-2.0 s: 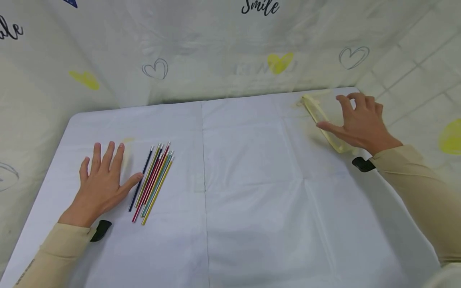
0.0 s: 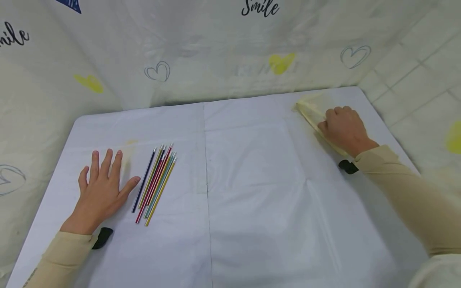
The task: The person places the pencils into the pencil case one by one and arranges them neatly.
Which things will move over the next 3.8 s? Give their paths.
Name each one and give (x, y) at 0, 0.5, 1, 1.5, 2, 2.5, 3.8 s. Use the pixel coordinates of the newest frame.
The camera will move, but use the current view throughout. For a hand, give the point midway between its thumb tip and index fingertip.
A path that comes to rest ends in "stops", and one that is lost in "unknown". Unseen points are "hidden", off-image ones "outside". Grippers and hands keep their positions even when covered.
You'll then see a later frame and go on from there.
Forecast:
translucent pale yellow pencil case: (330, 126) (324, 132) (318, 140) (312, 146) (306, 153) (300, 156) (302, 160)
right hand: (339, 125) (335, 131) (324, 142) (318, 149) (310, 156) (306, 158) (302, 165)

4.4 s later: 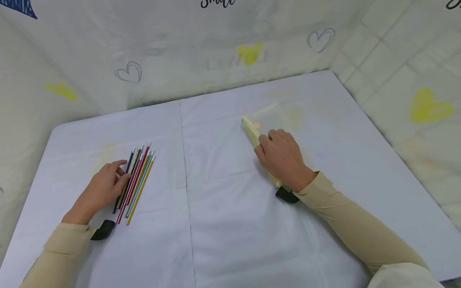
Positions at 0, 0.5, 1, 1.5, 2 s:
dark blue pencil: (124, 181) (126, 180) (129, 175) (146, 166) (185, 164)
left hand: (133, 169) (134, 171) (135, 165) (152, 155) (188, 154)

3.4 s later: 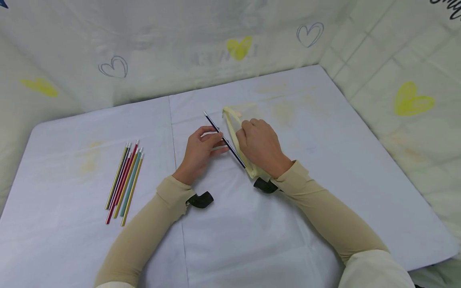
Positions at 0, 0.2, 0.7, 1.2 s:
dark blue pencil: (225, 141) (232, 143) (241, 143) hidden
left hand: (226, 133) (232, 134) (245, 136) (248, 136)

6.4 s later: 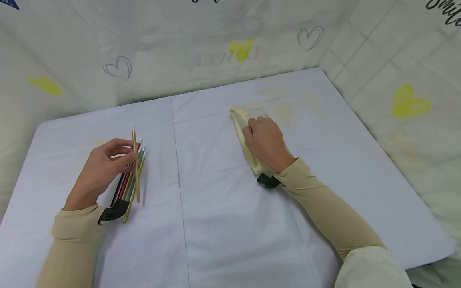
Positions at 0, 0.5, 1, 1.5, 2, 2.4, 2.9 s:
gold striped pencil: (136, 164) (153, 160) (176, 161) (188, 159) (199, 156) (207, 154) (218, 146)
left hand: (141, 150) (156, 148) (176, 150) (187, 147) (198, 144) (205, 142) (217, 135)

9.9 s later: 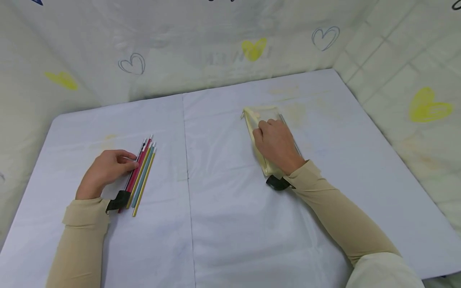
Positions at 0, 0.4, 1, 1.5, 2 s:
black and white striped pencil: (134, 171) (134, 171) (133, 168) (129, 163) (135, 158)
left hand: (142, 164) (142, 165) (140, 165) (136, 159) (142, 150)

